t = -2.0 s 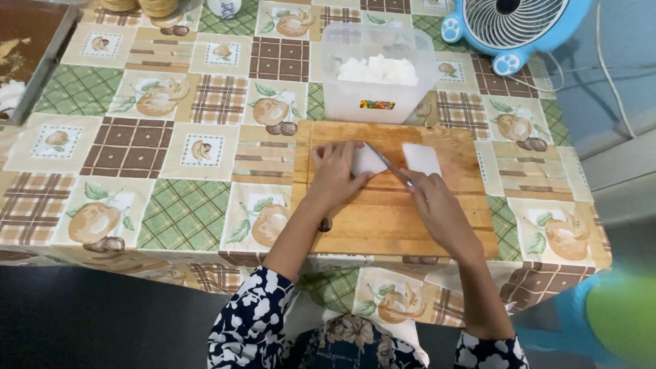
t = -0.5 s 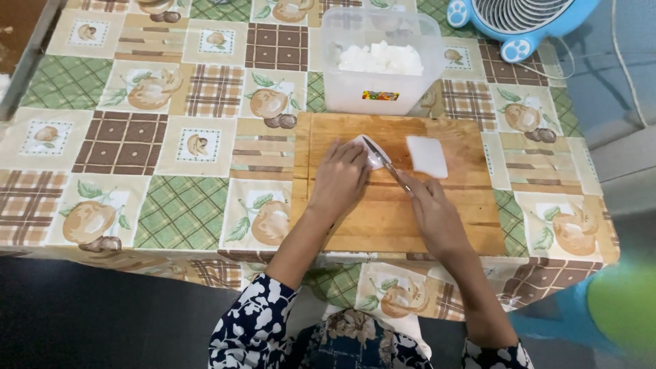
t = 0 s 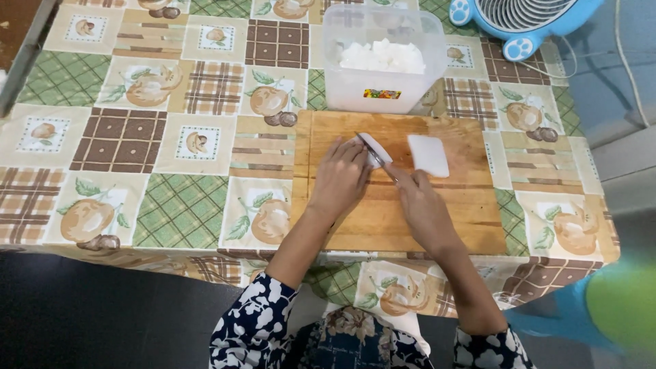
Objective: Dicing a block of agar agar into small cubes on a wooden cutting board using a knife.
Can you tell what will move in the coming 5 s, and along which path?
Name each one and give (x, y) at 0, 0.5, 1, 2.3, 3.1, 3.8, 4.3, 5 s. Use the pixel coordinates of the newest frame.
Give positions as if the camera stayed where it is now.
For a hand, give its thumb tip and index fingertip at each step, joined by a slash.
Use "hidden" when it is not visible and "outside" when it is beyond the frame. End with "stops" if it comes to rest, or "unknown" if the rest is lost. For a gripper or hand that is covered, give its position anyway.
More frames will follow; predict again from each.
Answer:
kitchen knife: (384, 165) (392, 175) (376, 166) (378, 179) (420, 187) (420, 188) (422, 174) (410, 165)
white agar agar slab: (369, 153) (366, 154) (369, 153) (366, 153) (370, 165) (360, 173) stops
white agar agar strip: hidden hidden hidden hidden hidden (377, 164) (380, 135) (372, 137)
left hand: (373, 168)/(368, 149) (368, 172)/(363, 154) (369, 171)/(364, 153) (350, 164)/(355, 155) (371, 169)/(365, 156) (371, 161)/(372, 158) (379, 132)/(378, 129) (363, 143)/(357, 134)
right hand: (402, 186)/(387, 166) (416, 209)/(402, 185) (399, 189)/(382, 168) (403, 222)/(391, 185) (440, 204)/(427, 181) (439, 205)/(427, 182) (438, 189)/(430, 166) (430, 185)/(418, 170)

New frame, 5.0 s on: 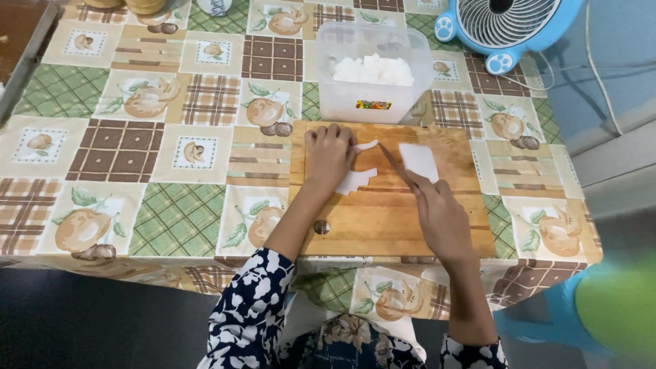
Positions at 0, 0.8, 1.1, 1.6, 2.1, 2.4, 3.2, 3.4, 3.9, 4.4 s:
kitchen knife: (401, 172) (397, 172) (393, 169) (394, 171) (392, 175) (385, 167) (380, 169) (384, 171) (377, 170) (372, 169)
left hand: (356, 152)/(350, 144) (370, 148)/(365, 140) (362, 152)/(359, 144) (357, 152)/(353, 144) (351, 154)/(347, 146) stops
right hand: (420, 191)/(409, 177) (411, 191)/(403, 175) (409, 188)/(400, 170) (411, 189)/(402, 174) (410, 192)/(399, 176) (407, 192)/(392, 170) (397, 175)/(396, 177) (402, 190)/(389, 175) (393, 179)/(388, 175) (390, 184)/(377, 174)

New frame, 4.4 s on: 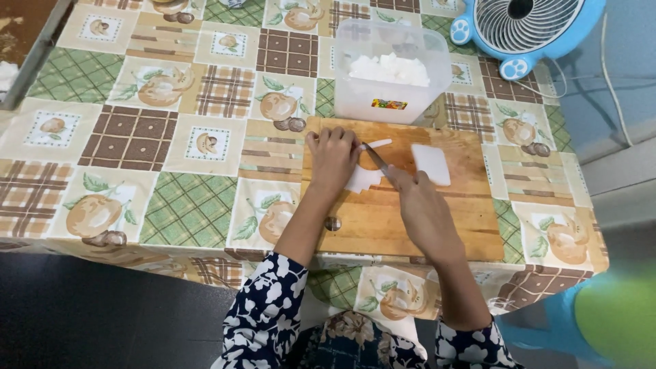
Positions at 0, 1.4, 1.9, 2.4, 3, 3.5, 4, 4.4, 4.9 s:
kitchen knife: (385, 169) (427, 201) (423, 206) (420, 204) (430, 192) (414, 192) (410, 187) (408, 188) (402, 184)
white agar agar strip: hidden (376, 178) (376, 175) (379, 174) (389, 155) (377, 158) stops
left hand: (359, 151)/(353, 147) (377, 191)/(373, 174) (377, 183)/(370, 172) (374, 176)/(371, 171) (385, 157)/(380, 149) (368, 165)/(364, 157) (361, 167)/(359, 161) stops
right hand: (404, 185)/(390, 175) (447, 224)/(437, 201) (443, 226)/(431, 204) (442, 223)/(429, 203) (445, 210)/(433, 190) (429, 213)/(418, 192) (428, 211)/(417, 191) (427, 213)/(414, 192) (423, 210)/(412, 188)

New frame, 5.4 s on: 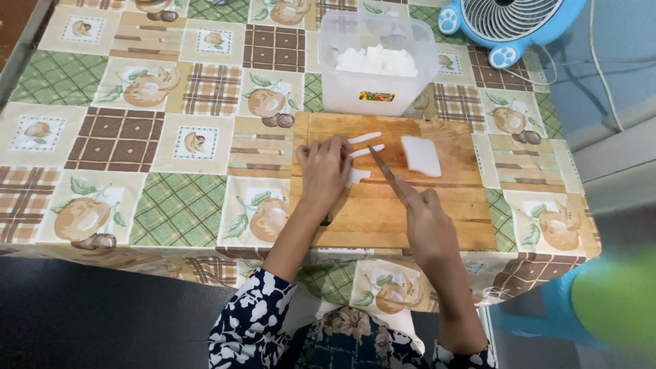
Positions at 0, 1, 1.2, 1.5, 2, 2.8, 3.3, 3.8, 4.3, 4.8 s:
kitchen knife: (390, 176) (387, 185) (385, 179) (380, 178) (376, 178) (424, 143) (421, 161) (410, 186) (409, 196) (407, 191)
white agar agar strip: hidden hidden hidden hidden hidden hidden (358, 175) (358, 175) (373, 164) (372, 155)
left hand: (349, 161)/(347, 152) (347, 160)/(345, 153) (348, 161)/(345, 153) (348, 160)/(346, 152) (349, 159)/(345, 152) (360, 147)/(350, 125) (358, 187)/(351, 164) (354, 184)/(347, 171) (372, 166)/(365, 154) (362, 152)/(361, 145)
right hand: (412, 203)/(396, 182) (410, 206)/(396, 187) (408, 201)/(391, 181) (405, 199)/(391, 184) (401, 192)/(385, 183) (441, 144)/(433, 141) (442, 169)/(433, 162) (433, 194)/(425, 187) (416, 213)/(417, 201) (418, 213)/(411, 190)

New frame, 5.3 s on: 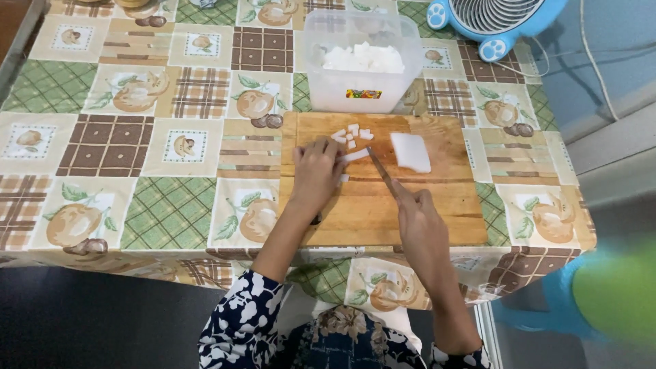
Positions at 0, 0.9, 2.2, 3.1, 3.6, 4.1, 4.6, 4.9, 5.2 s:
kitchen knife: (387, 180) (385, 185) (371, 186) (381, 189) (411, 152) (414, 139) (412, 146) (407, 177) (401, 192)
white agar agar slab: (343, 178) (343, 178) (343, 178) (343, 178) (343, 178) (343, 178) (331, 180) (327, 181) (322, 178)
white agar agar strip: hidden hidden hidden hidden hidden hidden hidden (332, 173) (349, 159)
left hand: (346, 165)/(339, 155) (340, 167)/(334, 160) (341, 165)/(332, 160) (344, 169)/(335, 156) (352, 164)/(342, 142) (351, 151)/(338, 133) (344, 196)/(333, 175) (335, 186)/(333, 173) (348, 164)/(347, 160)
right hand: (401, 207)/(392, 183) (407, 213)/(394, 189) (391, 211)/(376, 188) (400, 202)/(390, 192) (431, 152)/(427, 146) (435, 138)/(428, 133) (429, 154)/(426, 143) (428, 186)/(419, 178) (412, 210)/(410, 198)

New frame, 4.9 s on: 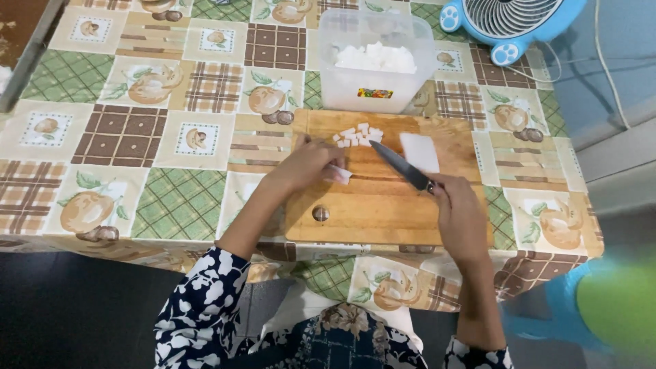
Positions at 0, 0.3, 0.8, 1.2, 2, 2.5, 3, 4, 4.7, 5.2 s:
kitchen knife: (415, 177) (409, 191) (411, 195) (401, 191) (393, 187) (388, 187) (381, 185) (373, 186) (370, 191) (417, 165)
white agar agar strip: (340, 171) (358, 157) (372, 157) (371, 157) (360, 161) stops
left hand: (343, 184)/(341, 170) (356, 162)/(355, 158) (376, 166)/(376, 155) (368, 169)/(364, 152) (353, 171)/(349, 159) (350, 172)/(346, 158) (348, 172)/(344, 155) (346, 174)/(343, 154) (344, 175)/(342, 153) (359, 174)/(352, 149)
right hand: (436, 187)/(427, 178) (419, 209)/(417, 198) (421, 211)/(420, 200) (413, 219)/(407, 194) (403, 238)/(401, 197) (409, 221)/(396, 194) (400, 221)/(389, 193) (395, 220)/(380, 194) (391, 220)/(380, 199) (445, 162)/(431, 161)

